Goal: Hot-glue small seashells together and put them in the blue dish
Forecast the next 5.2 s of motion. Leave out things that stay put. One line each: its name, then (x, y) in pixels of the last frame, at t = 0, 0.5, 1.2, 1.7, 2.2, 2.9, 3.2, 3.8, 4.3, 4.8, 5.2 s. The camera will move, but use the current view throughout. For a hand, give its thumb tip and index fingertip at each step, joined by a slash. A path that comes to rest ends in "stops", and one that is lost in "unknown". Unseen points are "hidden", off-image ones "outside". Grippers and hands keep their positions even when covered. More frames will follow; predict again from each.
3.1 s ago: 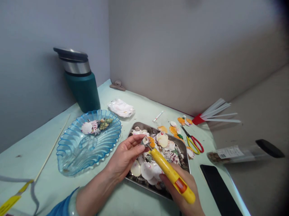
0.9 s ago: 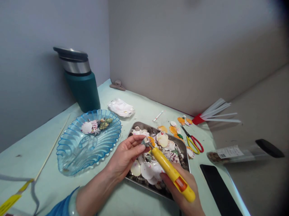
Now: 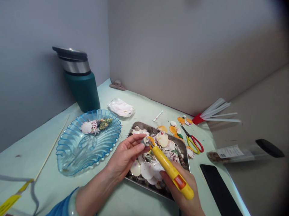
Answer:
right hand: (163, 172)/(162, 167) (163, 173)/(162, 169) (163, 173)/(162, 168) (163, 173)/(162, 168) (162, 173)/(162, 171) stops

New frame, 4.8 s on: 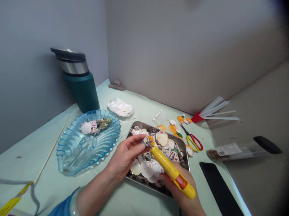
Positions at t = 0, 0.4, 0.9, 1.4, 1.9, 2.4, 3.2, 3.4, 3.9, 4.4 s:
yellow hot glue gun: (172, 170) (173, 172) (172, 171) (165, 172) (164, 172) (167, 174) (171, 172) (170, 173) (169, 172) (171, 170)

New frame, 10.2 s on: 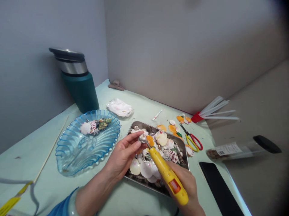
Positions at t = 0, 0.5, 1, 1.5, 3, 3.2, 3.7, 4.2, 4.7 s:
left hand: (142, 141)/(143, 133) (143, 143)/(144, 134) (147, 145)/(146, 136) (144, 143)/(144, 135) (145, 144)/(143, 135) (144, 145)/(142, 135) (142, 141)/(143, 137) (145, 144)/(146, 136) (145, 144)/(145, 137)

